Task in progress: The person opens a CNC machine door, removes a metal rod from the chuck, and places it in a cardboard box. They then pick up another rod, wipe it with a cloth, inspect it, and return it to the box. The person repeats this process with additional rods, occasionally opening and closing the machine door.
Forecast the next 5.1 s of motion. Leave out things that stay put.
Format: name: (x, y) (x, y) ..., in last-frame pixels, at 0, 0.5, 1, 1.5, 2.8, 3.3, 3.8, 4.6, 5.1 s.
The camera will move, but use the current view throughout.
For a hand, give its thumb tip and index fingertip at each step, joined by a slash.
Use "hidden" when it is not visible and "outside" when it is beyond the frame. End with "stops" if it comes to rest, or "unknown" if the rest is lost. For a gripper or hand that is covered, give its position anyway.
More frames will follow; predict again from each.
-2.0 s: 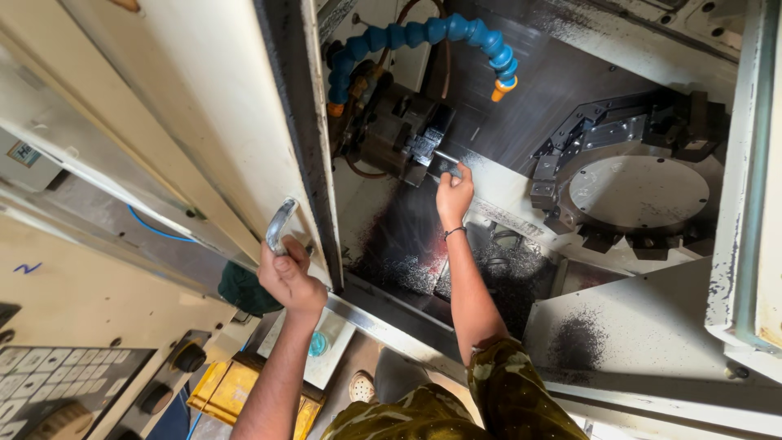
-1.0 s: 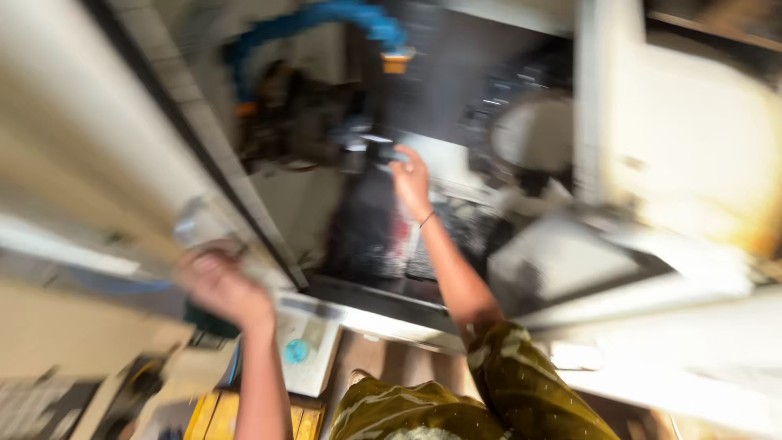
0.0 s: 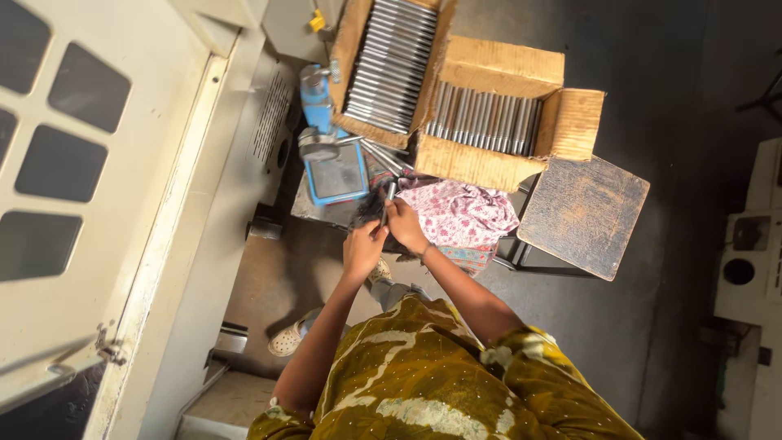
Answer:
cream sliding machine door with windows and latch: (86, 171) (86, 171) (86, 171) (86, 171) outside outside outside stops
steel rod: hidden hidden (539, 126) (519, 124) (243, 131) (199, 70) outside outside outside
machined steel rod: hidden hidden hidden hidden outside outside outside (9, 37) (35, 23)
left hand: (386, 228)/(377, 219) (360, 234)/(364, 230) (397, 218)/(403, 215) (362, 202)/(372, 194) (198, 126)/(129, 124) (203, 30)/outside (52, 238)/(55, 224) (128, 242)/(129, 230) (116, 237)/(128, 227)
right hand: (384, 195)/(385, 205) (431, 187)/(423, 184) (523, 134)/(526, 138) (519, 124)/(511, 127) (262, 113)/(251, 115) (217, 64)/(213, 52) outside outside outside

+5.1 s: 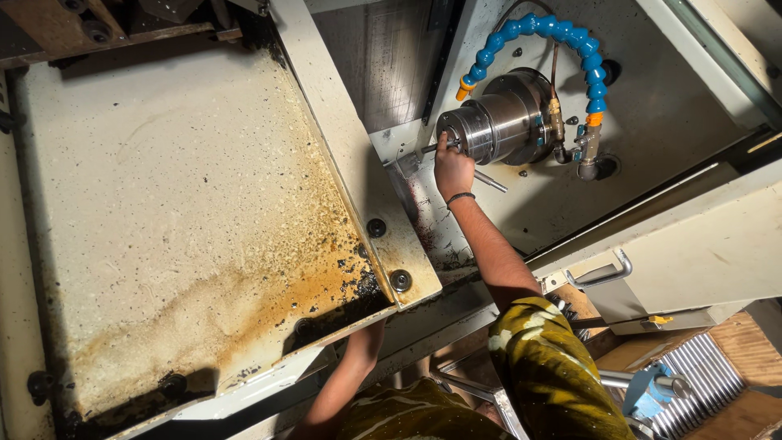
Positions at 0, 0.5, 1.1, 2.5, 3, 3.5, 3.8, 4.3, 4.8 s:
cream sliding machine door with windows and latch: (684, 251) (684, 251) (684, 251) (684, 251) (684, 251) (684, 251) (723, 191) (539, 267) (404, 313)
machined steel rod: (484, 178) (451, 194) (458, 187) (462, 184) (459, 187) hidden hidden hidden hidden
left hand: (385, 305)/(392, 301) (388, 304)/(402, 304) (377, 317)/(382, 311) (372, 317)/(377, 305) (375, 310)/(388, 307) (499, 287)/(501, 277) (459, 325)/(452, 311) (329, 365)/(312, 353) outside
right hand: (445, 152)/(444, 125) (416, 157)/(422, 148) (420, 153)/(420, 148) (422, 152)/(422, 148) (421, 149)/(421, 145) (619, 259)/(618, 253) (587, 249)/(577, 254) (432, 313)/(427, 321) (349, 350)/(346, 356)

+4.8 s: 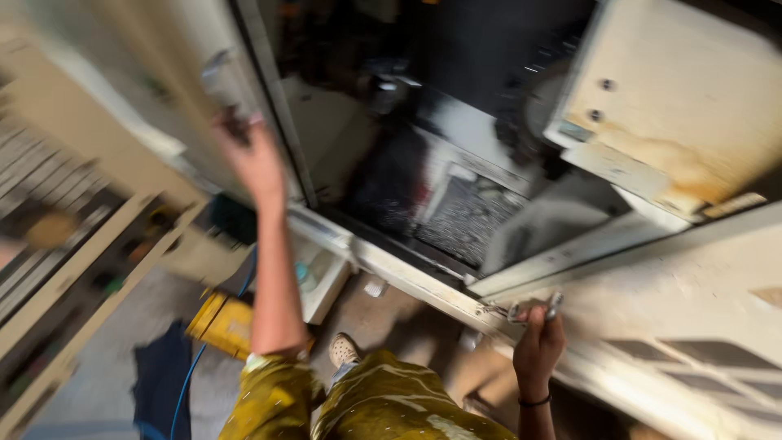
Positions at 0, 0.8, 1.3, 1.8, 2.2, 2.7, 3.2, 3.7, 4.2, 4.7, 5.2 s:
cream sliding machine door with windows: (165, 86) (365, 164) (444, 148) (396, 207) stops
cream sliding machine door with windows and latch: (684, 312) (761, 335) (704, 299) (700, 326) (696, 352) (691, 393) stops
machined steel rod: hidden hidden hidden (188, 308) (205, 288) (427, 351) outside outside outside outside outside
left hand: (254, 115)/(234, 105) (503, 260)/(511, 248) (560, 312)/(560, 267) (162, 345)/(160, 332) (130, 321)/(129, 309) (399, 358)/(410, 339) outside outside outside outside outside
right hand: (537, 306)/(526, 308) (532, 307)/(529, 304) (522, 305)/(533, 288) (202, 297)/(181, 282) (196, 293)/(176, 267) (504, 359)/(459, 310) outside outside outside outside outside

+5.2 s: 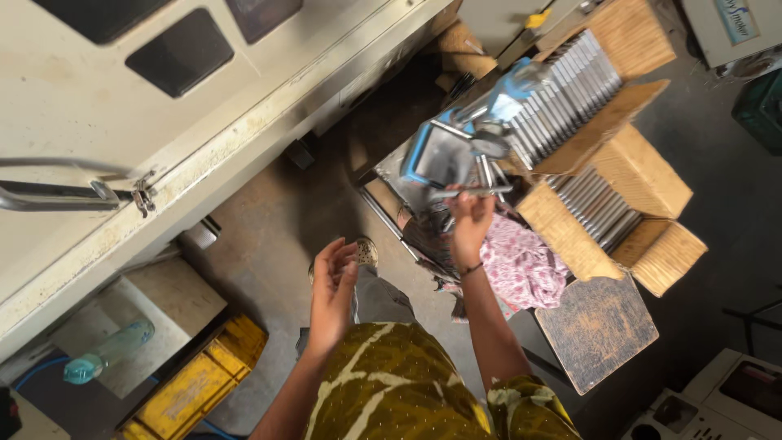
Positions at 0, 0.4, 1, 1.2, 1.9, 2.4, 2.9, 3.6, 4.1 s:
machined steel rod: (470, 192) (482, 174) (489, 176) (489, 168) (496, 162) (495, 161) (496, 162) (496, 227) (537, 273)
left hand: (354, 264)/(344, 238) (347, 305)/(336, 277) (346, 313)/(339, 288) (346, 318)/(341, 294) (357, 322)/(356, 301) (354, 323)/(354, 301) (354, 325)/(353, 303) (376, 292)/(371, 268) (450, 232)/(450, 212)
right hand: (463, 193)/(472, 185) (475, 177)/(484, 167) (477, 178)/(488, 167) (477, 172)/(490, 159) (480, 167)/(500, 155) (480, 165)/(498, 151) (480, 164)/(513, 152) (495, 226)/(488, 224) (563, 296)/(548, 275)

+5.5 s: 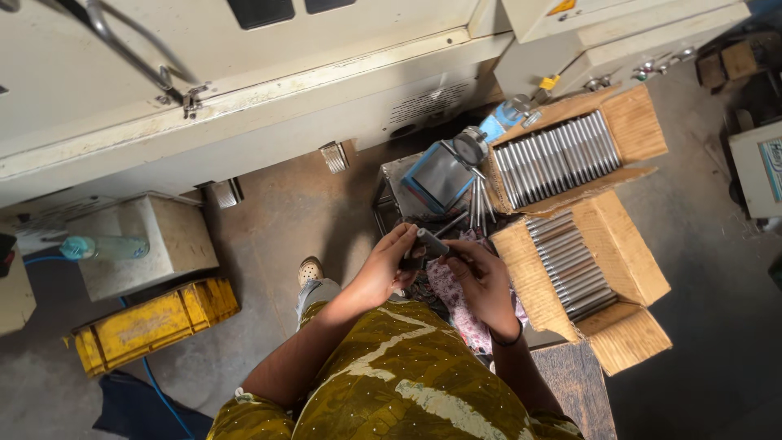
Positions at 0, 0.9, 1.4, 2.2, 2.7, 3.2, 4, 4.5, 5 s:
machined steel rod: (442, 248) (426, 272) (421, 277) (539, 323) (504, 289) (495, 286) (430, 265) (421, 275) (446, 292)
small dark metal snap gauge: (415, 253) (420, 276) (421, 283) (435, 249) (437, 252) hidden hidden hidden hidden
small dark metal snap gauge: hidden hidden hidden hidden hidden (403, 233) (406, 267) (417, 275) (417, 280)
left hand: (410, 229)/(414, 243) (418, 248)/(421, 259) (422, 257)/(422, 266) (432, 232)/(435, 239) (435, 251)/(438, 238) (419, 237)/(393, 223) (402, 237)/(410, 264) (413, 248)/(419, 269) (413, 252)/(417, 267)
right hand: (451, 260)/(444, 243) (442, 277)/(439, 294) (435, 284)/(421, 287) (512, 307)/(503, 323) (492, 286)/(493, 306) (482, 285)/(487, 303) (435, 273)/(435, 265) (431, 282)/(429, 275) (426, 290)/(433, 309)

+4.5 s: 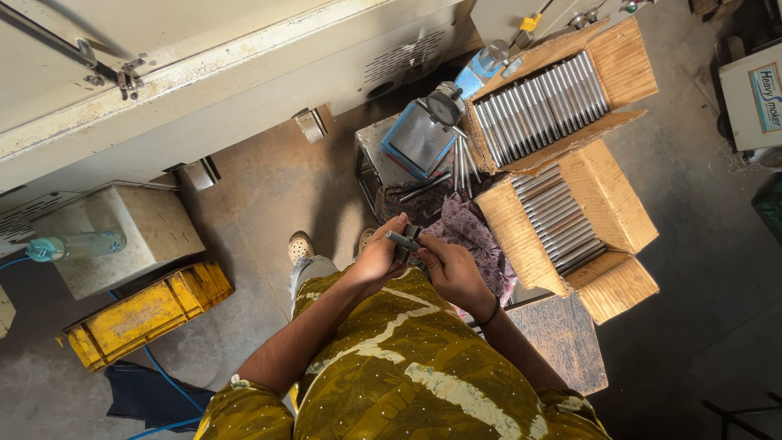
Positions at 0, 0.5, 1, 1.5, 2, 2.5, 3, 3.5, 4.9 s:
machined steel rod: (408, 243) (436, 255) (474, 220) (443, 215) (337, 188) (274, 178) (260, 169) (277, 168) (294, 157)
small dark metal snap gauge: (404, 243) (406, 247) (405, 199) hidden hidden hidden hidden hidden hidden
left hand: (398, 216)/(407, 236) (399, 219)/(405, 233) (422, 197)/(417, 192) (417, 187)/(417, 188) (329, 210)/(298, 171) (261, 188)/(234, 161) (239, 178)/(216, 171) (269, 180)/(264, 162) (260, 168)/(243, 144)
right hand: (419, 250)/(416, 242) (416, 256)/(425, 273) (480, 234)/(468, 230) (456, 219)/(436, 231) (354, 189)/(337, 210) (290, 186)/(267, 195) (280, 174)/(269, 200) (296, 172)/(279, 187) (313, 175)/(296, 176)

